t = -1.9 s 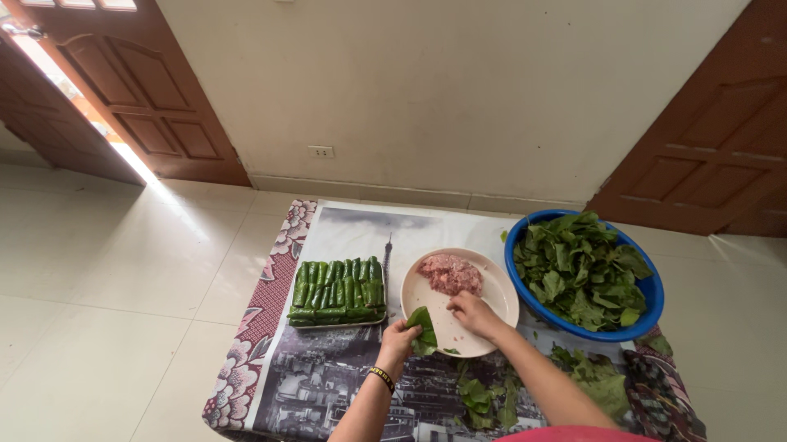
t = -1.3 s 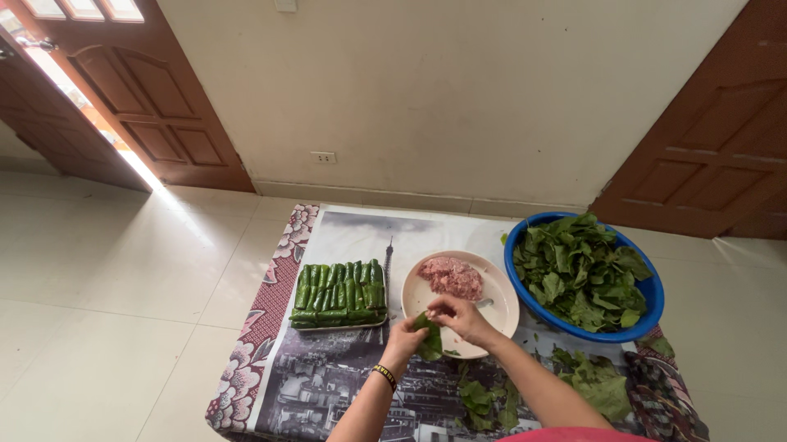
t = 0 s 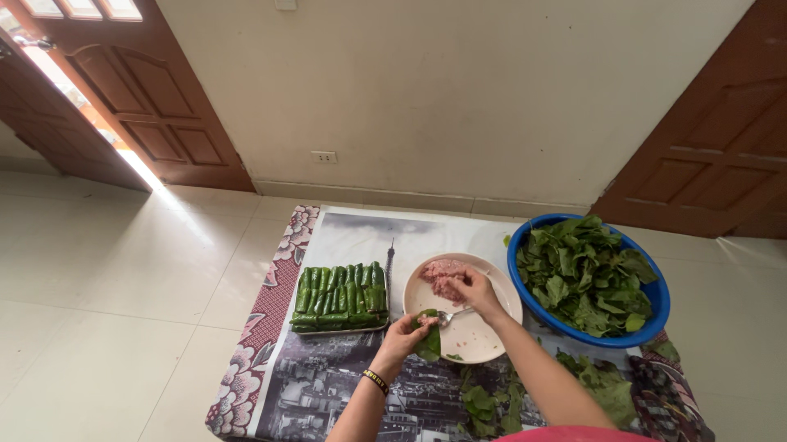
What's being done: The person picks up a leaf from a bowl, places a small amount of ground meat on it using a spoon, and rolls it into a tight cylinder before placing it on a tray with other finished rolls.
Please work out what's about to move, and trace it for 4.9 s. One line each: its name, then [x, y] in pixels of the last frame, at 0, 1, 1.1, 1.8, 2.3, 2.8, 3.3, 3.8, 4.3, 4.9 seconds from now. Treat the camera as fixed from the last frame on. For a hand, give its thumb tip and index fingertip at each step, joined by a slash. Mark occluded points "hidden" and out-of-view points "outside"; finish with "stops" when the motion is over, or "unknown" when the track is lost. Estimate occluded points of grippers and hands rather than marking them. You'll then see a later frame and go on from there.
dark green wrapping leaf: [428, 338] [429, 334] [432, 335] [439, 346] [439, 352] [440, 348] [447, 332] [462, 323] stops
left hand: [427, 326]/[430, 320] [422, 316]/[429, 313] [427, 319]/[431, 311] [434, 324]/[441, 322] [437, 334]/[443, 328] [436, 328]/[444, 321] [436, 323]/[440, 317] [455, 337]/[445, 315] [450, 328]/[445, 318] [452, 332]/[445, 326]
right hand: [452, 280]/[448, 275] [460, 308]/[454, 298] [452, 316]/[446, 304] [445, 331]/[439, 317] [455, 335]/[450, 330] [452, 329]/[445, 310] [453, 332]/[443, 319] [463, 325]/[457, 314] [461, 329]/[457, 325] [462, 328]/[458, 327]

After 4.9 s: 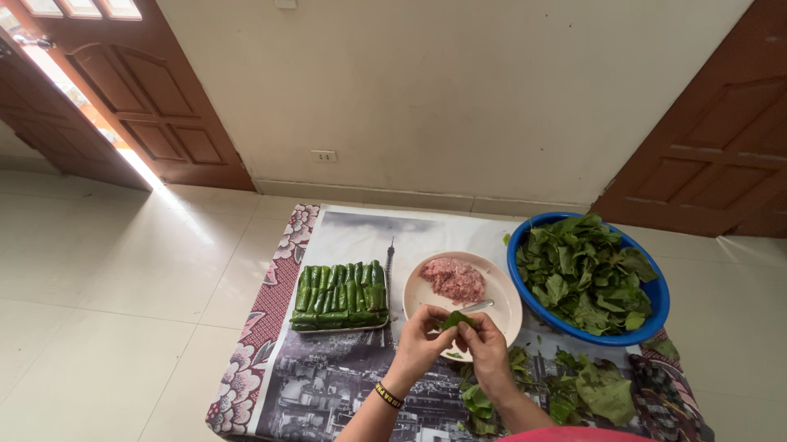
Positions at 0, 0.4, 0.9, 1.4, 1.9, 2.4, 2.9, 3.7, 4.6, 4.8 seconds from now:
dark green wrapping leaf: [456, 320] [448, 323] [419, 318] [359, 291] [359, 289] [365, 298] hidden hidden hidden hidden
large pale green leaf: [605, 390] [605, 390] [605, 390] [605, 390] [605, 390] [605, 390] [605, 390] [608, 385] [558, 397] [558, 404]
left hand: [452, 328]/[445, 322] [442, 327]/[441, 317] [415, 316]/[420, 315] [362, 292]/[358, 290] [359, 292]/[356, 288] [363, 309]/[363, 291] [397, 329]/[401, 324] [506, 408]/[517, 371] [559, 372]/[556, 367] [555, 374]/[558, 373]
right hand: [463, 324]/[458, 323] [459, 326]/[453, 323] [425, 353]/[420, 339] [445, 348]/[435, 335] [450, 346]/[442, 334] [456, 349]/[449, 337] [520, 331]/[518, 320] [624, 372]/[638, 373] [561, 383]/[567, 381] [560, 385]/[566, 384]

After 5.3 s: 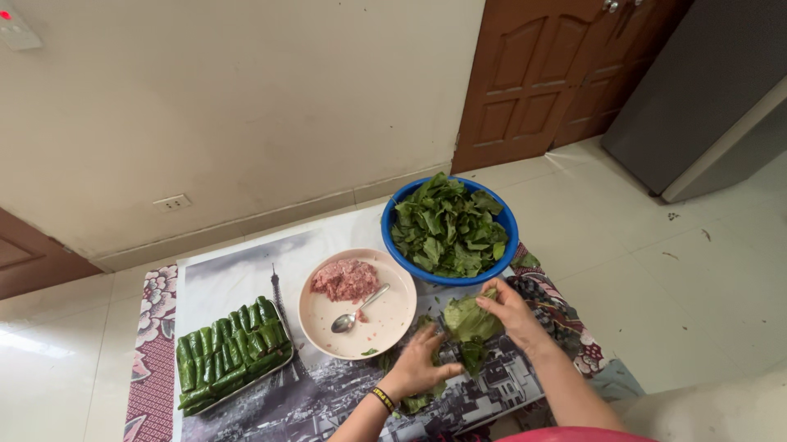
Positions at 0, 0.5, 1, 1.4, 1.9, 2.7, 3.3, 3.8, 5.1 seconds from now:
large pale green leaf: [471, 318] [431, 338] [411, 336] [406, 332] [386, 322] [379, 323] [370, 321] [388, 338] [337, 352]
left hand: [459, 371]/[438, 331] [419, 327]/[422, 323] [406, 315]/[412, 308] [403, 315]/[403, 304] [384, 312]/[381, 309] [370, 314]/[376, 310] [360, 315]/[379, 314] [382, 325]/[390, 325] [330, 345]/[335, 342]
right hand: [479, 300]/[484, 296] [438, 330]/[430, 314] [434, 343]/[419, 314] [417, 320]/[418, 320] [394, 329]/[393, 315] [396, 326]/[396, 311] [391, 326]/[377, 307] [378, 311]/[376, 314] [357, 309]/[359, 308]

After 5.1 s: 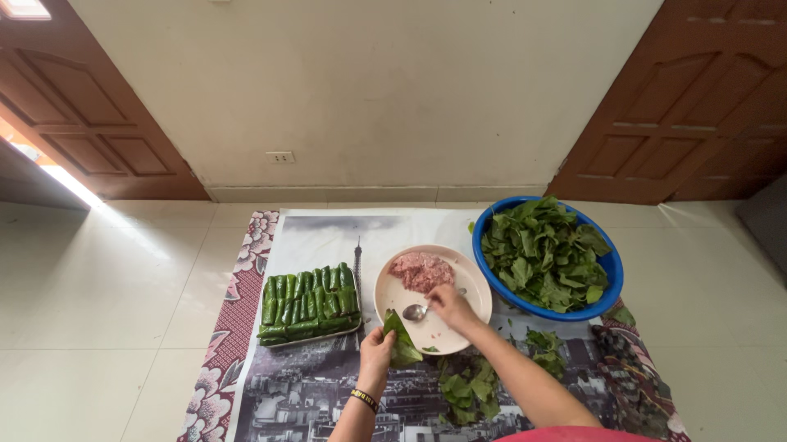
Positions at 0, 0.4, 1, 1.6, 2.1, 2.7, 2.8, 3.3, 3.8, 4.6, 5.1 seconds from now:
large pale green leaf: [401, 339] [407, 335] [406, 325] [410, 322] [424, 329] [421, 333] [418, 334] [415, 329] [418, 334] [427, 327] [428, 306]
small portion of ground meat: hidden hidden [434, 279] [431, 281] [417, 309] [415, 309] [415, 309] [414, 309] [410, 312] hidden hidden
left hand: [393, 330]/[398, 328] [400, 326]/[405, 324] [399, 315]/[403, 313] [404, 310]/[407, 306] [417, 316]/[424, 304] [416, 315]/[423, 310] [413, 314]/[419, 308] [408, 314]/[412, 303] [414, 316]/[416, 305] [412, 312]/[420, 301] [418, 313]/[418, 308]
right hand: [428, 304]/[429, 304] [428, 285]/[425, 269] [434, 286]/[435, 273] [435, 284]/[432, 275] [424, 309]/[418, 300] [423, 321]/[418, 306] [421, 328]/[416, 304] [430, 313]/[425, 302] [427, 320]/[423, 312] [427, 321]/[419, 308] [433, 310]/[428, 305]

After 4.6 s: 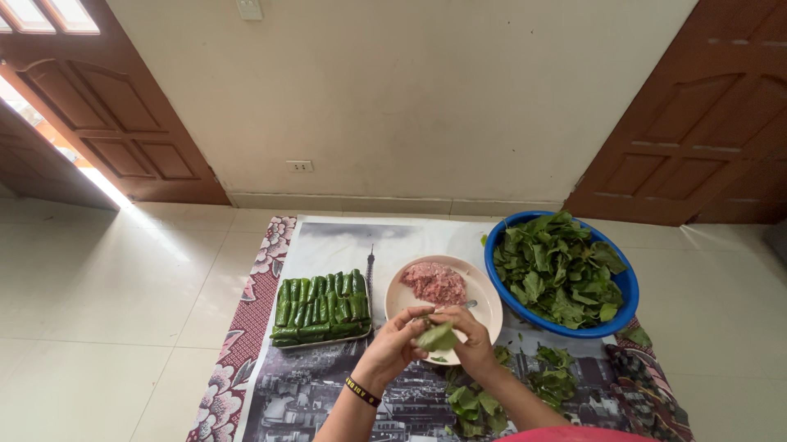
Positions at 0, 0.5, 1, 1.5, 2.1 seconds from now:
large pale green leaf: [437, 336] [439, 315] [441, 323] [434, 314] [441, 324]
left hand: [422, 321]/[431, 311] [429, 322]/[429, 317] [434, 325]/[432, 319] [429, 321]/[430, 313] [439, 334]/[437, 326]
right hand: [438, 331]/[430, 318] [443, 320]/[439, 315] [445, 325]/[444, 323] [448, 319]/[457, 315] [445, 325]/[448, 314]

